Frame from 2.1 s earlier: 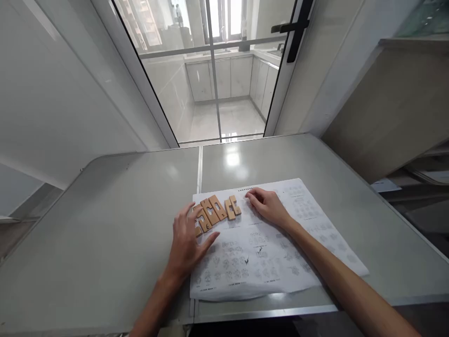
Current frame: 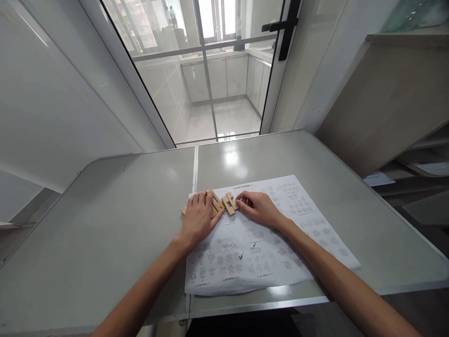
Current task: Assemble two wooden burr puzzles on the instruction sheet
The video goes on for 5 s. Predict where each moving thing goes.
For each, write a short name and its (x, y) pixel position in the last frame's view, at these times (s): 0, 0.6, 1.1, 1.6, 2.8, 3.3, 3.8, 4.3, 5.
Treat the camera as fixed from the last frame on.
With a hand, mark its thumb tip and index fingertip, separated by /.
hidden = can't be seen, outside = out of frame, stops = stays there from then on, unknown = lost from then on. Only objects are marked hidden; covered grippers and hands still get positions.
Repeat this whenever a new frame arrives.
flat wooden plank with central slot: (217, 203) (228, 222) (235, 249) (236, 250) (247, 211) (246, 211) (248, 210) (249, 208) (252, 203)
small notched wooden block: (228, 206) (231, 208) (217, 206) (200, 208) stops
small notched wooden block: (233, 201) (233, 201) (218, 199) (200, 199) stops
left hand: (222, 209)/(216, 194) (232, 229)/(226, 208) (242, 265)/(233, 231) (244, 267)/(235, 237) (240, 234)/(234, 199) (230, 230)/(232, 200) (224, 221)/(229, 206) (224, 221)/(222, 211) (225, 220)/(223, 205)
right hand: (239, 202)/(237, 205) (235, 215)/(233, 200) (218, 210)/(221, 207) (205, 211)/(203, 205) (250, 204)/(250, 206) (249, 213)/(248, 206) (250, 215)/(248, 203) (251, 214)/(248, 195) (254, 207)/(250, 195)

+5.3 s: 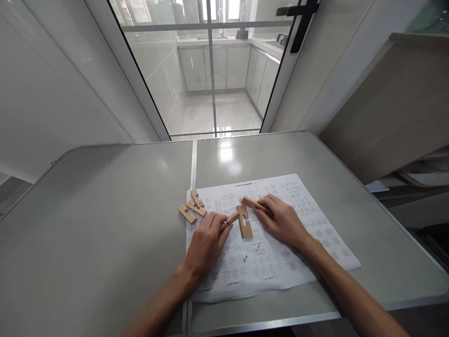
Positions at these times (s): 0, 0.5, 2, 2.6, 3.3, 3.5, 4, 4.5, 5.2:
flat slotted wooden plank marked 3: (229, 221) (231, 218) (237, 222) stops
flat wooden plank with central slot: (255, 205) (254, 204) (247, 211) (247, 212) (244, 216) (244, 216) (242, 220) (240, 225) (240, 223)
left hand: (230, 225)/(229, 225) (235, 225)/(234, 228) (237, 225)/(233, 240) (238, 225)/(233, 240) (238, 226)/(233, 240) (238, 226)/(233, 241) (239, 227)/(235, 241) (241, 227)/(238, 240) (240, 225)/(240, 237)
right hand: (259, 209)/(257, 210) (258, 207)/(251, 208) (253, 222)/(240, 200) (252, 222)/(239, 200) (250, 228)/(239, 206) (250, 228)/(239, 207) (249, 232)/(237, 211) (247, 237)/(233, 214) (246, 237)/(234, 213)

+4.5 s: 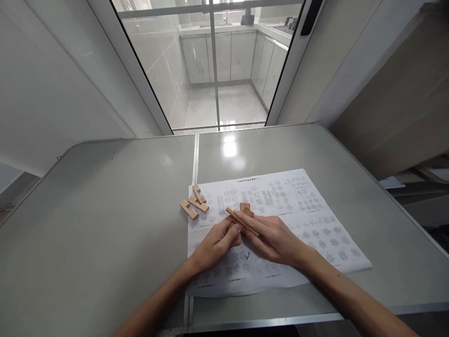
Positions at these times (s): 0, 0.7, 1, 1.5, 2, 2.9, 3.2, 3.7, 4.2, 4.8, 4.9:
flat slotted wooden plank marked 3: (240, 221) (241, 221) (241, 220) (239, 219) (258, 204) (251, 210) (236, 200) (235, 204) (254, 227) (244, 256) (239, 254)
flat wooden plank with side notch: (245, 213) (245, 213) (245, 213) (245, 213) (245, 213) (245, 213) (245, 213) (243, 222) (260, 204) (260, 229) (256, 232)
flat wooden plank with central slot: (242, 222) (242, 220) (241, 220) (241, 215) (249, 203) (241, 216) (231, 208) (228, 209) (245, 229) (242, 241) (240, 240)
left hand: (243, 224)/(240, 237) (242, 222)/(241, 234) (241, 222)/(240, 236) (241, 220)/(242, 235) (230, 215)/(233, 223) (238, 220)/(238, 222) (229, 209)/(228, 211) (224, 210)/(226, 215) (241, 223)/(243, 228) (245, 236)/(246, 243) (242, 230)/(243, 246)
right hand: (249, 234)/(234, 211) (248, 234)/(235, 210) (249, 233)/(235, 209) (250, 227)/(235, 207) (260, 207)/(249, 202) (255, 216)/(240, 213) (253, 213)/(252, 208) (245, 234)/(242, 202) (280, 210)/(258, 189) (293, 251)/(249, 210) (287, 258)/(247, 211)

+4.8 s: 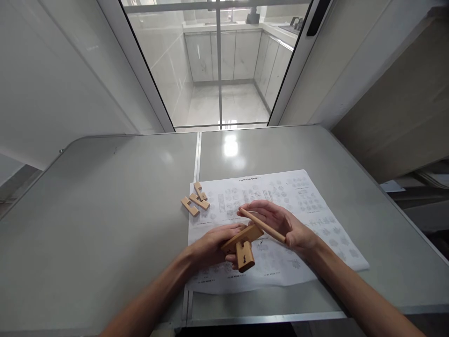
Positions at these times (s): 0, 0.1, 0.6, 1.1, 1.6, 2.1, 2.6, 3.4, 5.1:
flat slotted wooden plank marked 3: (244, 253) (238, 251) (227, 247) (226, 247) (226, 246) (228, 247) (227, 250) (230, 252) (232, 262)
flat wooden plank with side notch: (262, 225) (259, 227) (253, 230) (254, 234) (254, 232) (254, 235) (255, 237) (240, 244) (242, 256)
flat wooden plank with central slot: (242, 239) (240, 237) (235, 239) (234, 241) (234, 239) (234, 241) (235, 242) (243, 242) (245, 249)
left hand: (245, 233)/(246, 240) (242, 228)/(243, 243) (240, 229)/(234, 247) (241, 229)/(236, 247) stops
right hand: (293, 249)/(250, 208) (287, 255)/(248, 209) (268, 264)/(246, 206) (269, 268)/(246, 211) (267, 266)/(247, 209) (269, 268)/(248, 214) (267, 271)/(245, 218) (252, 278)/(233, 220) (256, 309)/(239, 243)

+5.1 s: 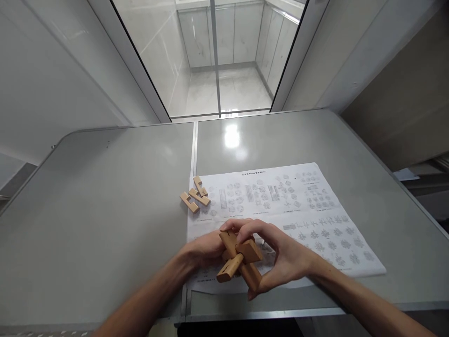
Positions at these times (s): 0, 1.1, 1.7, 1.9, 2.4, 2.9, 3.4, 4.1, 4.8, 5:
flat slotted wooden plank marked 3: (232, 266) (264, 190) (295, 175) stops
flat wooden plank with side notch: (242, 262) (266, 189) (296, 176) stops
flat wooden plank with central slot: (246, 251) (265, 186) (293, 178) stops
small notched wooden block: (200, 197) (200, 197) (200, 197) (200, 197) (200, 197) (200, 197) (200, 197) (200, 202) (193, 204) (193, 202)
right hand: (258, 317)/(239, 246) (263, 203)/(267, 178) (281, 183)/(303, 166) (282, 182)/(307, 165) (286, 181)/(307, 167) (277, 194)/(277, 195) (262, 203)/(263, 208) stops

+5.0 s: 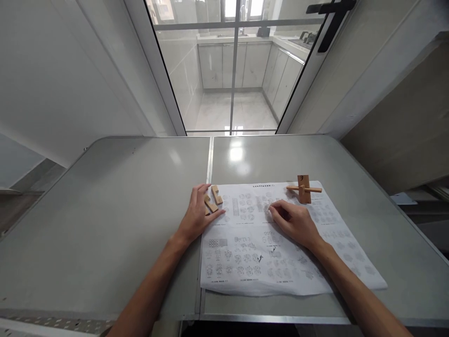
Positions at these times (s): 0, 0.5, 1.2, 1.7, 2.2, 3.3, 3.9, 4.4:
small notched wooden block: hidden (207, 204) (240, 223) (228, 213) (223, 210) (231, 218) (232, 218) (232, 226)
small notched wooden block: (210, 205) (213, 201) (246, 220) stops
small notched wooden block: (217, 195) (219, 198) (254, 216) (253, 217) (256, 208) (228, 219) stops
left hand: (222, 210)/(213, 186) (222, 209)/(215, 186) (257, 234)/(256, 203) (238, 234)/(234, 202) (229, 231)/(224, 199) (238, 235)/(229, 207) (239, 235)/(228, 207) (225, 218)/(233, 213)
right hand: (273, 210)/(272, 214) (272, 210)/(271, 214) (269, 214)/(268, 212) (257, 233)/(250, 204) (245, 216)/(249, 205) (235, 210)/(239, 225) stops

